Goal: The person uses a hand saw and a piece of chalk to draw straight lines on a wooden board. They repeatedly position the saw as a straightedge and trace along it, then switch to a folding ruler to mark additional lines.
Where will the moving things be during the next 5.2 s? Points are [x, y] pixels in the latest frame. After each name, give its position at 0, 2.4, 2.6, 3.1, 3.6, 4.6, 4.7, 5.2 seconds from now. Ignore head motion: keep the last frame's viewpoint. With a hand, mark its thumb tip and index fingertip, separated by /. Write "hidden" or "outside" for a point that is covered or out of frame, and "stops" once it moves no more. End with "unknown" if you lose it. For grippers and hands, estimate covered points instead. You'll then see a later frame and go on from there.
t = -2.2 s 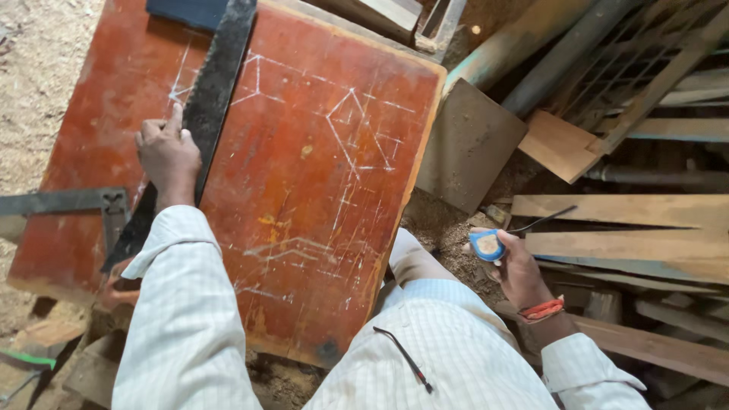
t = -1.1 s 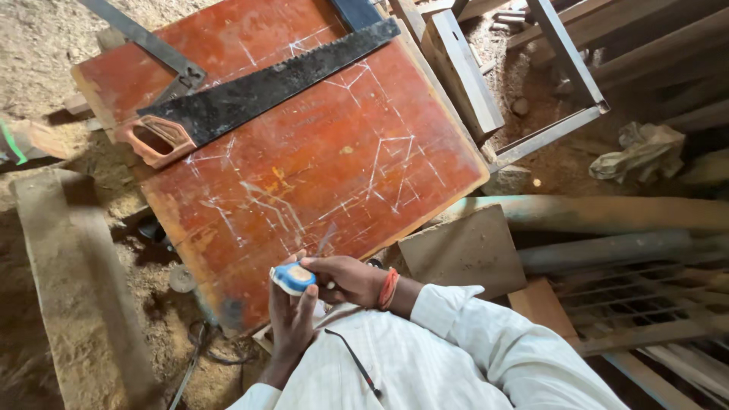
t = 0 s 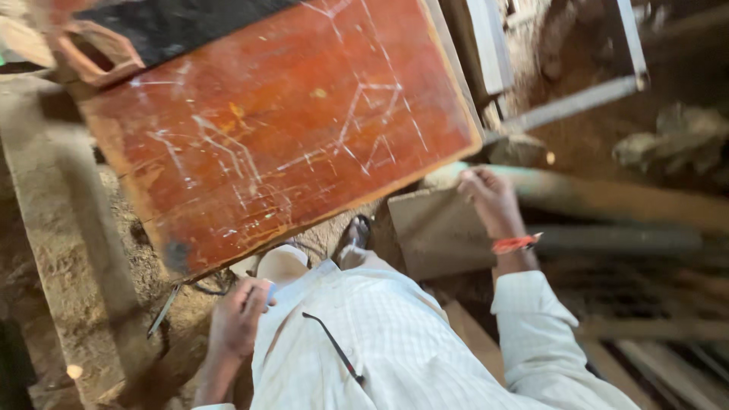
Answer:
blue tape measure: [267, 294] hidden [176, 95] [145, 163] [177, 299] [208, 318] [201, 319] [155, 285]
small piece of white chalk: hidden [405, 182] [399, 243] [369, 292] hidden hidden hidden hidden
left hand: [266, 286]/[270, 293] [242, 140]/[230, 126] [208, 125]/[195, 107] [158, 164]/[150, 150] [185, 309]/[177, 256] [219, 310]/[216, 308] [214, 309]/[210, 308] [169, 276]/[166, 278]
right hand: [466, 175]/[460, 178] [402, 179]/[404, 179] [395, 232]/[397, 232] [371, 283]/[364, 286] [193, 299]/[202, 289] [351, 234]/[354, 231] [340, 236]/[344, 231] [285, 217]/[290, 209]

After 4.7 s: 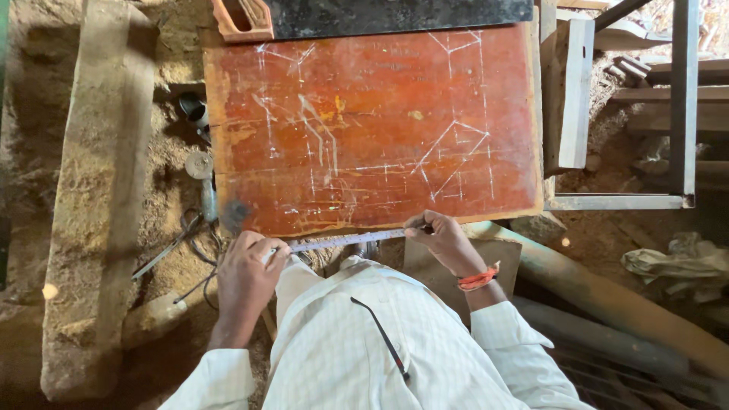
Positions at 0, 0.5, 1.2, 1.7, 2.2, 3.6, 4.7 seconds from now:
blue tape measure: [269, 255] [234, 212] [245, 210] [244, 209] [245, 207] [246, 209] [249, 211]
small piece of white chalk: hidden hidden hidden [436, 192] [453, 206] [324, 204] hidden
left hand: [286, 251]/[282, 248] [248, 208]/[244, 209] [258, 206]/[253, 206] stops
right hand: [407, 230]/[408, 228] [368, 197]/[373, 193] [366, 190]/[367, 182] [436, 179]/[435, 166] [464, 192]/[468, 177] [325, 208]/[328, 201] [347, 200]/[347, 198]

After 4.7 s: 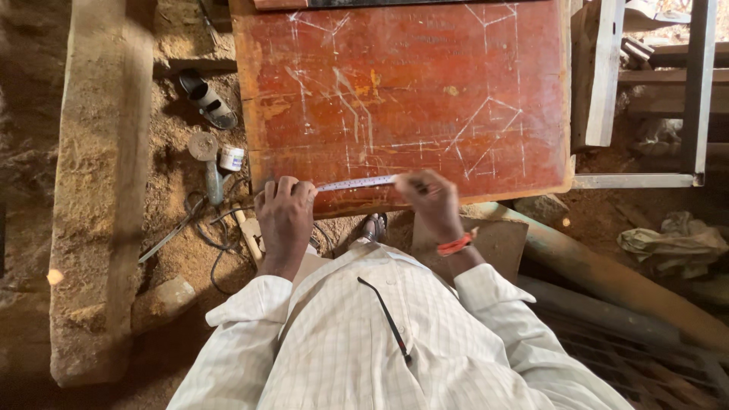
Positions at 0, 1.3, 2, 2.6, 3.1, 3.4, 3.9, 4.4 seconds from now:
blue tape measure: [302, 194] [264, 269] [250, 261] [291, 201] [307, 203] [318, 199] [310, 195] [316, 197]
small piece of white chalk: hidden [377, 179] [439, 173] [435, 197] [433, 183] [445, 153] [443, 105] [442, 123]
left hand: [314, 190]/[307, 187] [263, 251]/[264, 253] [248, 243]/[251, 245] [295, 177]/[296, 178] [305, 176]/[301, 184] [303, 175]/[300, 179] [288, 174]/[288, 182] [294, 176]/[291, 184]
right hand: [403, 181]/[402, 179] [378, 183]/[382, 178] [442, 176]/[435, 164] [445, 176]/[436, 193] [439, 161]/[428, 177] [445, 127]/[438, 140] [445, 82]/[439, 94] [442, 98]/[434, 112]

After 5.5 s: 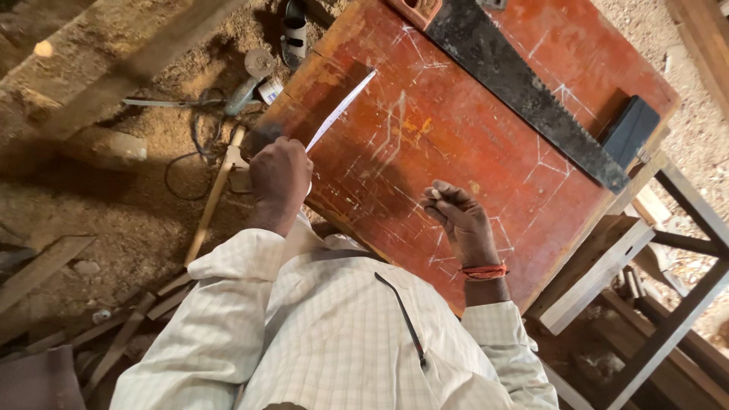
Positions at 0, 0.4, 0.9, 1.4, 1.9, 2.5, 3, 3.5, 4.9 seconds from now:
blue tape measure: [305, 182] [308, 181] [314, 196] [262, 166] [416, 178] [522, 161] [492, 124] stops
small piece of white chalk: [434, 194] [432, 189] [431, 190] hidden hidden hidden hidden [424, 141] [337, 91]
left hand: [303, 155]/[293, 159] [308, 163]/[303, 167] [310, 167]/[302, 170] [265, 141]/[279, 147] [422, 138]/[429, 133] [351, 32]/[355, 31] [297, 62]/[304, 59] [254, 56]/[261, 51] [241, 211]/[239, 202]
right hand: [441, 202]/[437, 186] [437, 198]/[433, 184] [441, 195]/[437, 185] [452, 184]/[435, 193] [412, 187]/[407, 181] [510, 160]/[516, 178] [514, 145]/[512, 153] [446, 144]/[448, 140] [346, 87]/[342, 83]

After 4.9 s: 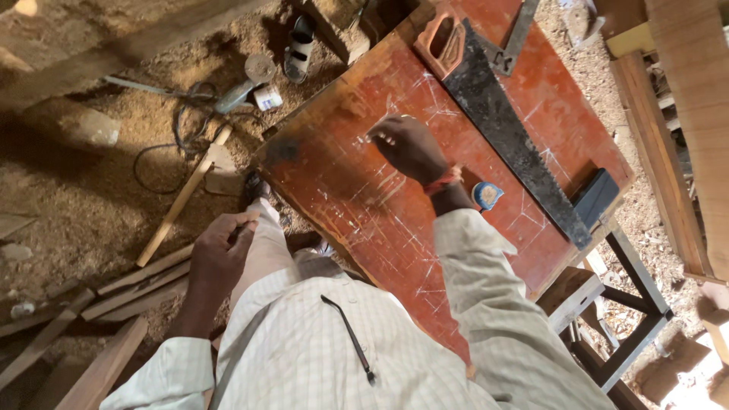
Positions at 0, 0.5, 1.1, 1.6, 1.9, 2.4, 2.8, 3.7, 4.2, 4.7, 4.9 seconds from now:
hand saw with orange handle: [501, 125] [504, 127] [474, 184] [328, 155] [345, 192] [340, 224] [348, 224] [350, 219] stops
small piece of white chalk: [369, 138] hidden hidden [383, 246] hidden hidden hidden hidden hidden hidden hidden
left hand: [251, 224]/[251, 215] [240, 221]/[240, 210] [305, 246]/[303, 205] [310, 234]/[310, 228] [321, 252]/[322, 250] [345, 200]/[330, 163] [363, 188]/[357, 133] stops
right hand: [378, 137]/[375, 132] [516, 144]/[531, 139] [473, 171]/[502, 176] [350, 257]/[365, 248] [322, 300]/[328, 303] [341, 306]/[343, 316] [341, 307]/[342, 321] [345, 304]/[342, 317] [345, 304]/[341, 319] [345, 307]/[338, 319] [355, 308]/[358, 314]

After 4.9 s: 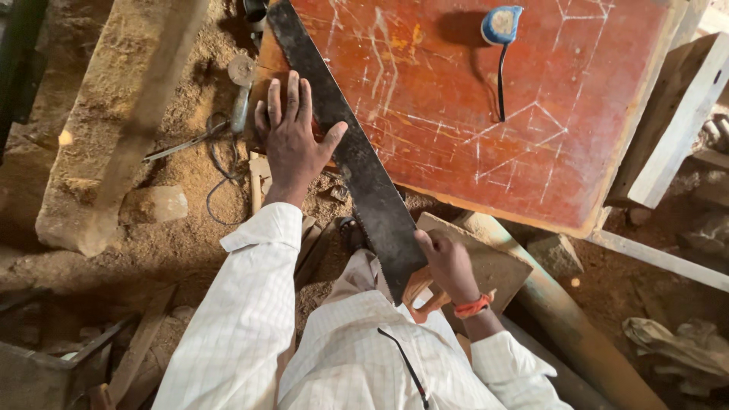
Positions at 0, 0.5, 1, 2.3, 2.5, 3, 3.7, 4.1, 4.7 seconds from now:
blue tape measure: [500, 25] [500, 25] [500, 25] [500, 25] [500, 25] [500, 25] [500, 25] [500, 25] [508, 9]
hand saw with orange handle: [357, 159] [355, 162] [348, 145] [363, 156] [362, 164] [365, 161] [469, 98] [708, 127] [594, 79]
small piece of white chalk: hidden [367, 99] [318, 57] [384, 149] [384, 150] [439, 184] [505, 224] [664, 238] [621, 154]
left hand: [345, 123]/[303, 78] [341, 124]/[298, 78] [342, 125]/[295, 79] [347, 124]/[304, 79] [348, 122]/[304, 76] [345, 110]/[300, 61] [301, 99]/[278, 58] [342, 92]/[319, 55] [534, 26]/outside
right hand: [420, 233]/[427, 237] [373, 109]/[381, 101] [321, 59]/[321, 51] [399, 156]/[388, 149] [393, 150]/[387, 143] [444, 200]/[434, 195] [521, 229]/[517, 224] [676, 247]/[669, 240] [636, 161]/[632, 154]

